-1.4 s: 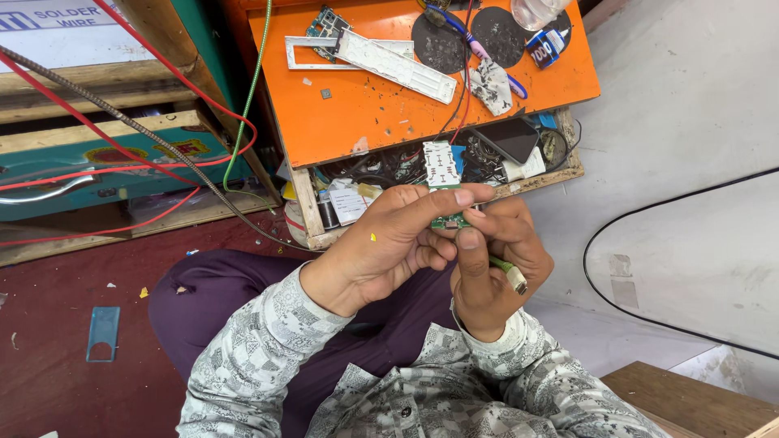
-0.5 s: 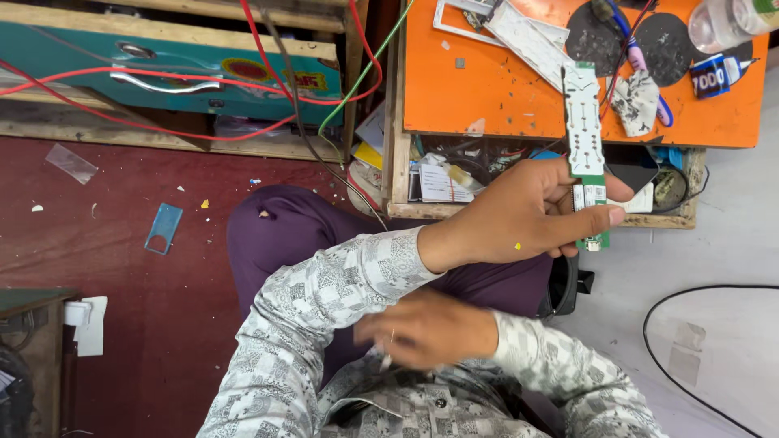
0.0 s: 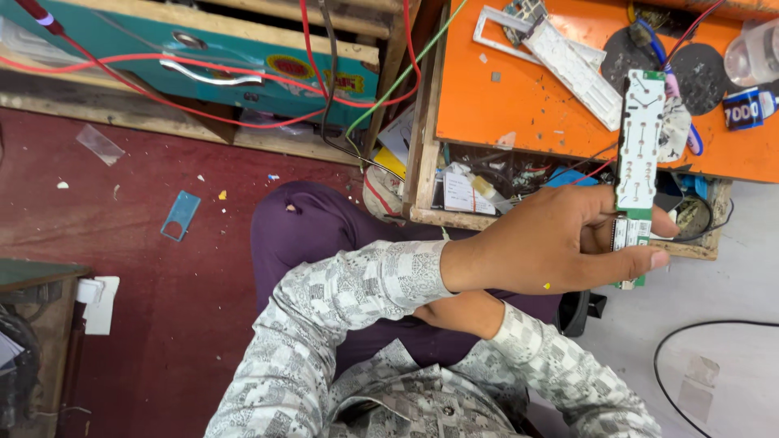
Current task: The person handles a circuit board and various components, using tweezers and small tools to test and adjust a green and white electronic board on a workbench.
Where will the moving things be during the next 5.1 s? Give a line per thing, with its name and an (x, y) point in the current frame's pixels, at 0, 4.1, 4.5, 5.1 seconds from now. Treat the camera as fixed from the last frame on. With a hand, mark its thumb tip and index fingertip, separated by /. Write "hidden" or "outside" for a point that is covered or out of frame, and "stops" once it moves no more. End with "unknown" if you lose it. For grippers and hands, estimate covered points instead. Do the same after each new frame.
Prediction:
green and white circuit board: (638, 176) (527, 149) (534, 151) (536, 171)
red multi-plug charging cable: (243, 124) (243, 124) (263, 145) (307, 192)
right hand: (412, 304)/(405, 276) (487, 179)/(492, 174) (488, 182)/(494, 172) (503, 202)/(494, 187)

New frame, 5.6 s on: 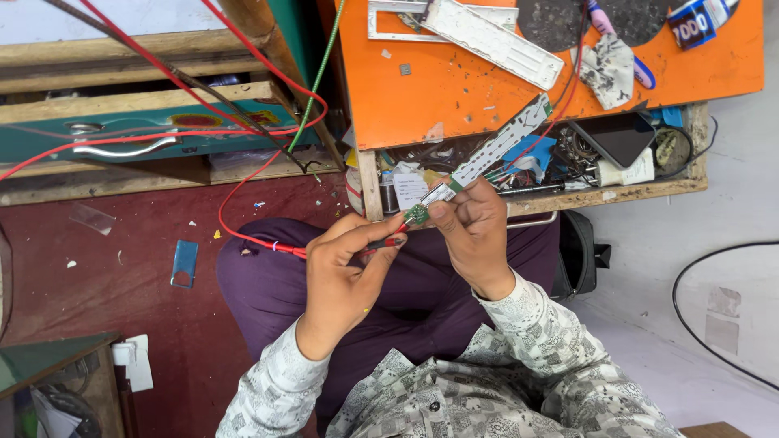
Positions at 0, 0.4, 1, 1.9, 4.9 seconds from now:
green and white circuit board: (483, 156) (572, 151) (491, 137) stops
red multi-plug charging cable: (243, 237) (303, 248) (298, 224) (265, 218) (266, 208)
metal spiral USB cable with green plug: (231, 107) (231, 107) (217, 185) (231, 237) (183, 157)
left hand: (397, 244)/(402, 213) (294, 186)/(285, 170) (242, 188)/(265, 192) (328, 423)/(401, 408) unknown
right hand: (438, 205)/(437, 184) (522, 199)/(516, 179) (451, 177)/(450, 158) (443, 180)/(444, 158) (444, 179)/(445, 162)

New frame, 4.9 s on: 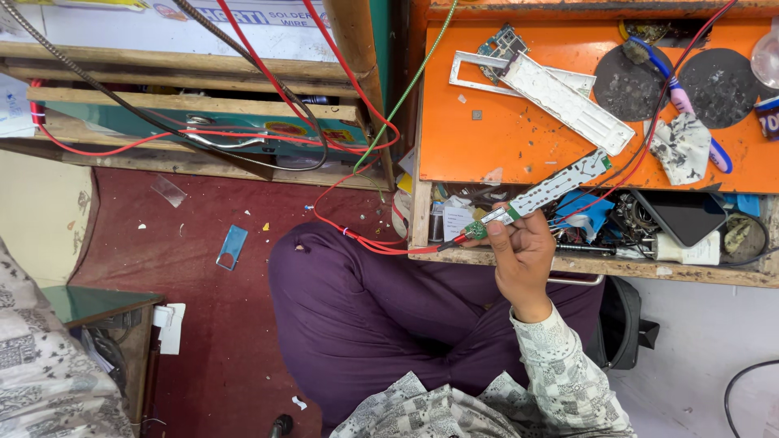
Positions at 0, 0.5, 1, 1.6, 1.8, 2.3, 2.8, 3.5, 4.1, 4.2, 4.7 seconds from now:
green and white circuit board: (542, 195) (543, 195) (544, 193) (634, 129) outside outside hidden hidden outside outside hidden
red multi-plug charging cable: (323, 217) (322, 217) (321, 218) (353, 213) (380, 192) (379, 166) (389, 207) (405, 208) (435, 158) (448, 141) (406, 203)
right hand: (492, 224)/(496, 207) (493, 225)/(495, 208) (493, 224)/(496, 209) (558, 180)/(562, 158) (613, 111)/(633, 74) (676, 169)/(661, 139) (745, 266)/(701, 222) (748, 274)/(689, 233) (701, 259)/(650, 226) (684, 217)/(670, 189) (714, 262)/(686, 236)

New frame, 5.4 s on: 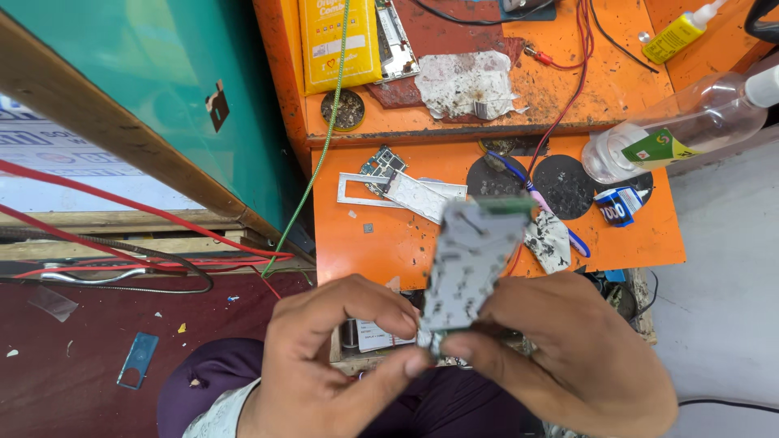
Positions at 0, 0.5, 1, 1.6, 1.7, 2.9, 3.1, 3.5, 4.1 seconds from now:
green and white circuit board: hidden (522, 156) (541, 159) (546, 168) (543, 166) (518, 163) (493, 179) (430, 234) (433, 243)
red multi-plug charging cable: (275, 292) (268, 290) (274, 294) (275, 295) (277, 293) (264, 301) (255, 290) (251, 296) (235, 306)
left hand: (421, 355)/(406, 323) (412, 316)/(415, 275) (422, 328)/(421, 286) (420, 331)/(418, 301) (421, 336)/(419, 302) (414, 317)/(403, 268) (388, 300)/(386, 257) (365, 265)/(375, 242) (374, 272)/(383, 232)
right hand: (461, 353)/(477, 335) (482, 268)/(469, 233) (481, 272)/(481, 249) (483, 278)/(502, 269) (484, 279)/(488, 259) (457, 262)/(453, 232) (462, 262)/(466, 250) (650, 277)/(651, 260) unknown

